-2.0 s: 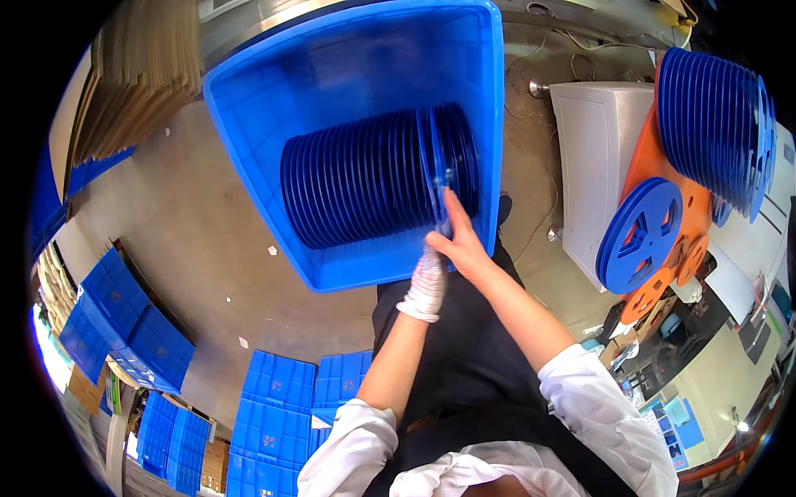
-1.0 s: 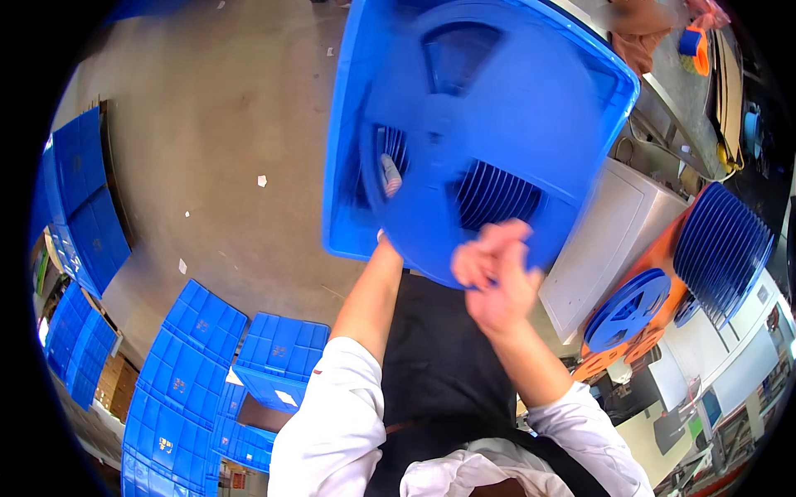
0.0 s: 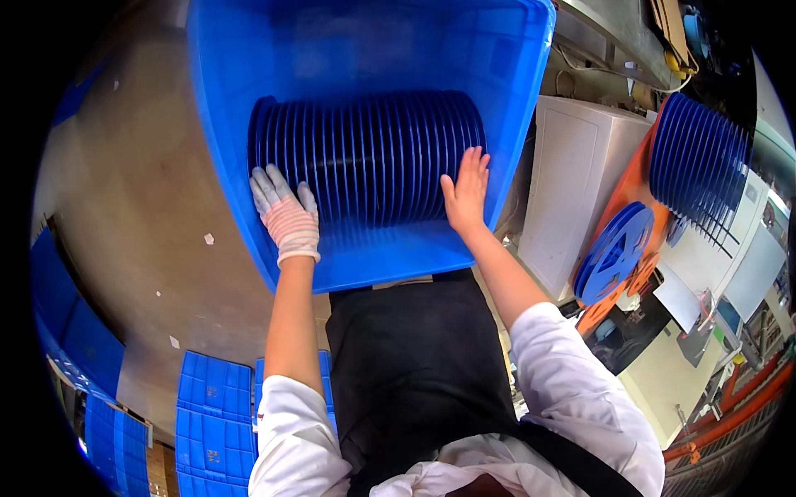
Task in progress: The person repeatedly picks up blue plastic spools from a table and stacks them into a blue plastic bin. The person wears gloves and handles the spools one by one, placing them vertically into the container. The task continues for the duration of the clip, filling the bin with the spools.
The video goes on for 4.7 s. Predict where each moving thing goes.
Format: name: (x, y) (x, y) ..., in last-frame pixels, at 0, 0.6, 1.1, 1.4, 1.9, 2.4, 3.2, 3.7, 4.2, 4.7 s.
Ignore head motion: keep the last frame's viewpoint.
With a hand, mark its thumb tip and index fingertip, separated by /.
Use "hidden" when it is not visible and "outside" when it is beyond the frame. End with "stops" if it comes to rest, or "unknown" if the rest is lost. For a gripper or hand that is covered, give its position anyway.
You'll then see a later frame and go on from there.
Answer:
blue plastic spool: (260, 149) (261, 167) (261, 167) (261, 167) (263, 165) hidden hidden hidden hidden hidden
blue plastic spool: hidden hidden hidden hidden (478, 119) (256, 162) stops
row of blue plastic spools: (369, 159) (371, 160) (372, 161) (368, 159) (338, 167) (350, 163) (380, 158) (379, 159) (380, 152) (372, 157)
left hand: (301, 182)/(268, 164) (308, 226)/(280, 207) (348, 244)/(321, 220) (361, 245)/(335, 220) (288, 192)/(261, 192) (347, 254)/(333, 232) (306, 193)/(280, 171) (336, 174)/(321, 144) (381, 184)/(381, 152) (361, 203)/(334, 175)
right hand: (442, 175)/(472, 147) (435, 177)/(458, 144) (419, 172)/(422, 157) (422, 158)/(425, 151) (552, 246)/(544, 249) (317, 249)/(321, 234) (434, 218)/(454, 183) (421, 196)/(431, 162) (422, 191)/(441, 153) (426, 185)/(451, 153)

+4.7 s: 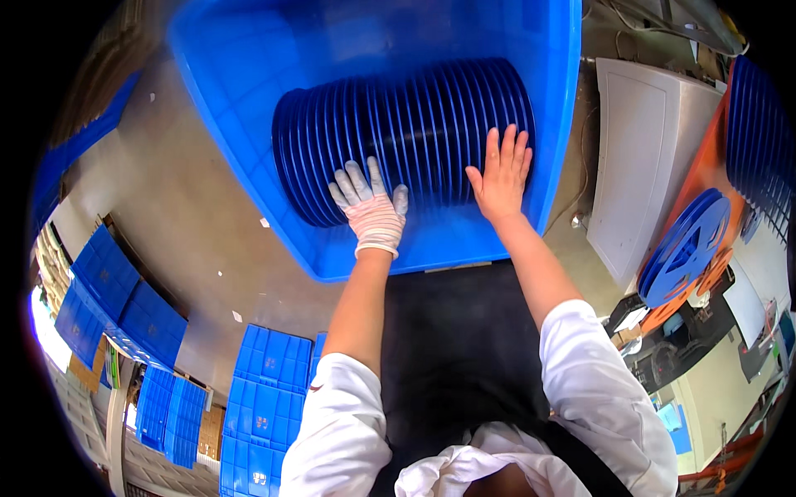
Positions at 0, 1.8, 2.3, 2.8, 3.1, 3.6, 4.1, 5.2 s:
row of blue plastic spools: (403, 139) (381, 151) stops
stack of blue plastic spools: (769, 143) (769, 143) (769, 143) (769, 143) (775, 135) (758, 134) (780, 253) (675, 486)
blue plastic spool: (687, 247) (699, 277) hidden hidden hidden hidden hidden hidden
left hand: (398, 188)/(366, 161) (420, 324)/(404, 301) (417, 320)/(399, 294) (363, 325)/(355, 311) (401, 325)/(391, 306) (414, 365)/(398, 343) (386, 339)/(370, 309) outside
right hand: (469, 167)/(493, 130) (636, 271)/(649, 250) (769, 324)/(785, 316) (770, 212)/(781, 195) (757, 207)/(753, 182) (742, 183)/(740, 157) (760, 304)/(763, 273) unknown

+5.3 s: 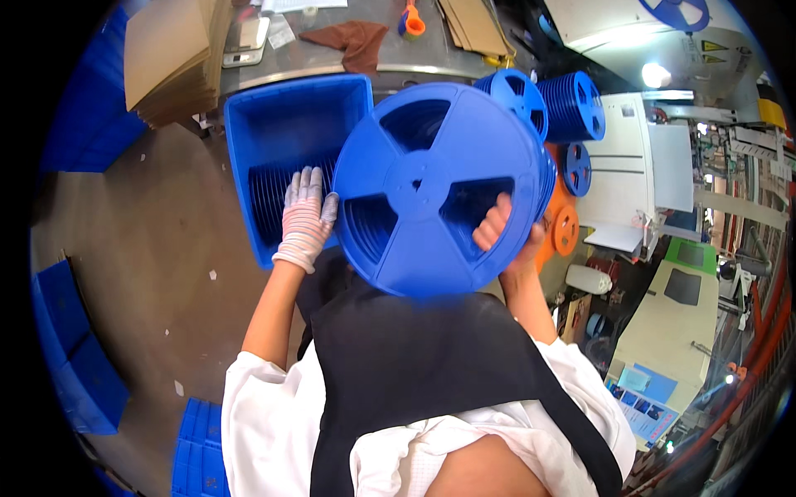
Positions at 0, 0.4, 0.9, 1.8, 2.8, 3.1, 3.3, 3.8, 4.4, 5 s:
stack of blue plastic spools: (445, 190) (453, 197) (491, 223) (507, 229) (532, 231) (523, 214) (514, 207) (515, 197) (517, 192) (517, 191)
blue plastic spool: (433, 188) (440, 189) (313, 165) (289, 164) (419, 205) (335, 193) (312, 179) (349, 133) (360, 125) (361, 125)
blue plastic spool: hidden hidden (458, 215) (473, 211) (486, 216) (473, 213) (477, 214) (495, 210) (497, 203) (499, 203)
left hand: (338, 196)/(322, 169) (367, 263)/(385, 237) (290, 258)/(286, 234) (304, 252)/(297, 235) (408, 290)/(408, 261) (329, 204)/(328, 202) (319, 174)/(318, 176) (345, 141)/(339, 136) (359, 134)/(352, 131) (360, 133)/(353, 131)
right hand: (541, 228)/(511, 218) (545, 203)/(516, 192) (541, 234)/(514, 216) (569, 246)/(548, 228) (567, 229)/(541, 215) (564, 232)/(537, 219) (560, 235)/(536, 221) (561, 243)/(543, 231) stops

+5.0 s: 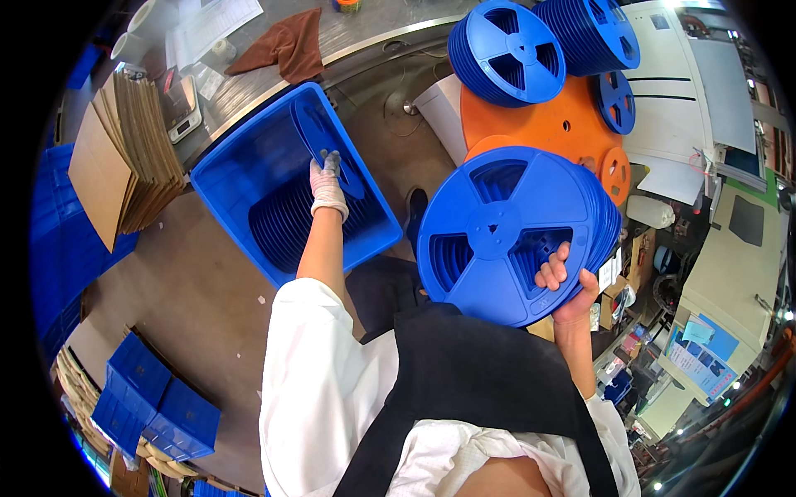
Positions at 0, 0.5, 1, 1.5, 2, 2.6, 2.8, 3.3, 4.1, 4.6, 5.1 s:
stack of blue plastic spools: (516, 234) (508, 237) (476, 257) (474, 270) (464, 255) (487, 239) (496, 233) (504, 229) (456, 267) (479, 256) (492, 243)
blue plastic spool: (501, 234) (495, 237) (461, 250) (427, 249) (285, 242) (298, 174) (318, 157) (336, 152) hidden hidden hidden
blue plastic spool: hidden hidden hidden hidden (445, 252) (471, 237) (481, 231) (488, 226) (440, 262) (311, 224) (287, 202)
left hand: (332, 153)/(326, 150) (408, 181)/(392, 153) (394, 268)/(388, 231) (351, 317)/(355, 298) (284, 329)/(284, 307) (309, 208)/(306, 202) (327, 189)/(323, 185) (350, 194)/(327, 179) (363, 309)/(372, 296) (304, 317)/(299, 298) (303, 244)/(295, 231)
right hand: (588, 273)/(563, 255) (587, 290)/(563, 271) (571, 295)/(538, 275) (541, 244)/(505, 225) (539, 258)/(510, 240) (552, 258)/(526, 237) (557, 253)/(533, 233) (561, 254)/(537, 235) (579, 281)/(541, 264) (550, 262)/(520, 241) (555, 261)/(529, 239)

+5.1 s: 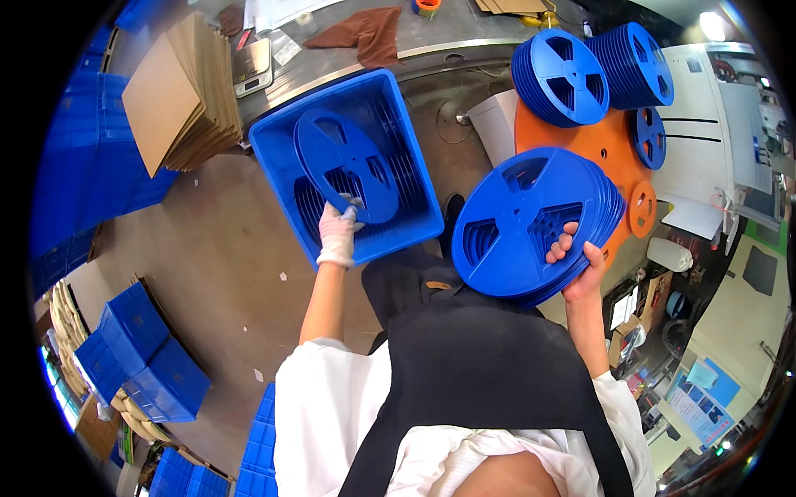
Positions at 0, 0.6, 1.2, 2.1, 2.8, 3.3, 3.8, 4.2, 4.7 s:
stack of blue plastic spools: (536, 225) (547, 218) (531, 211) (518, 241) (525, 224) (541, 214) (541, 207) (523, 210) (512, 241)
blue plastic spool: (347, 166) (378, 148) hidden hidden hidden hidden hidden hidden hidden
blue plastic spool: (524, 220) (537, 213) (526, 206) (375, 189) (338, 182) (365, 148) (382, 137) hidden hidden
blue plastic spool: hidden hidden hidden (505, 236) (514, 217) (529, 208) (529, 201) (515, 205) (476, 223)
left hand: (353, 208)/(348, 195) (387, 171)/(374, 163) (431, 255)/(451, 243) (347, 278)/(344, 260) (346, 236)/(337, 224) (369, 183)/(365, 173) (394, 195)/(367, 170) (415, 250)/(434, 229) (388, 269)/(398, 257)
right hand: (589, 246)/(567, 226) (592, 240)/(572, 225) (622, 260)/(604, 252) (577, 245)/(551, 213) (575, 236)/(561, 216) (576, 231)/(563, 217) (573, 228)/(561, 218) (607, 243)/(585, 239) (574, 230)/(552, 223)

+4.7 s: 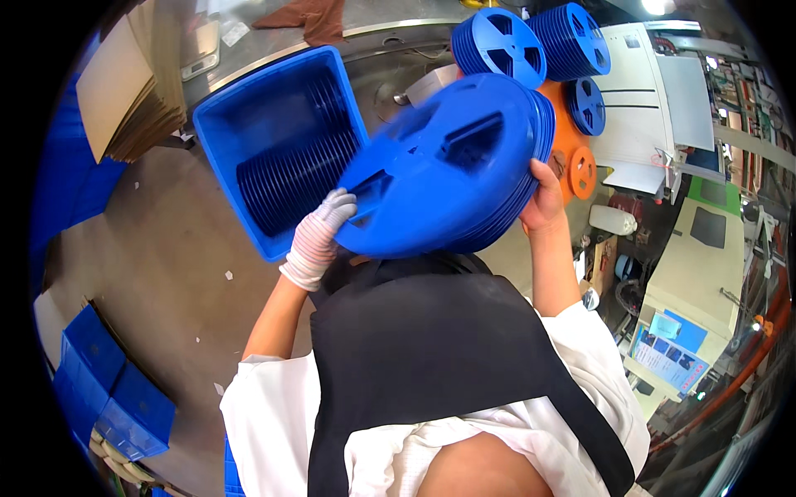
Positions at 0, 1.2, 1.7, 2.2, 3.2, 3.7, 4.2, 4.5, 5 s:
stack of blue plastic spools: (473, 174) (483, 183) (497, 177) (484, 160) (486, 166) (486, 172) (497, 173) (494, 158) (449, 169)
blue plastic spool: (433, 168) (287, 151) (313, 130) hidden hidden hidden hidden hidden hidden
blue plastic spool: hidden (474, 180) (488, 175) (479, 158) (349, 145) (284, 148) (313, 132) hidden hidden
left hand: (346, 223)/(356, 209) (301, 182)/(298, 176) (325, 156)/(311, 147) (372, 195)/(383, 167) (317, 231)/(315, 218) (300, 190)/(294, 182) (320, 163)/(298, 150) (350, 154)/(339, 128) (480, 221)/(491, 172)
right hand: (533, 157)/(510, 154) (537, 173)/(520, 180) (547, 178)/(527, 183) (579, 176)/(553, 180) (553, 159)/(526, 164) (548, 168)/(524, 173) (556, 176)/(533, 179) (589, 187)/(561, 191) (565, 188)/(536, 201)

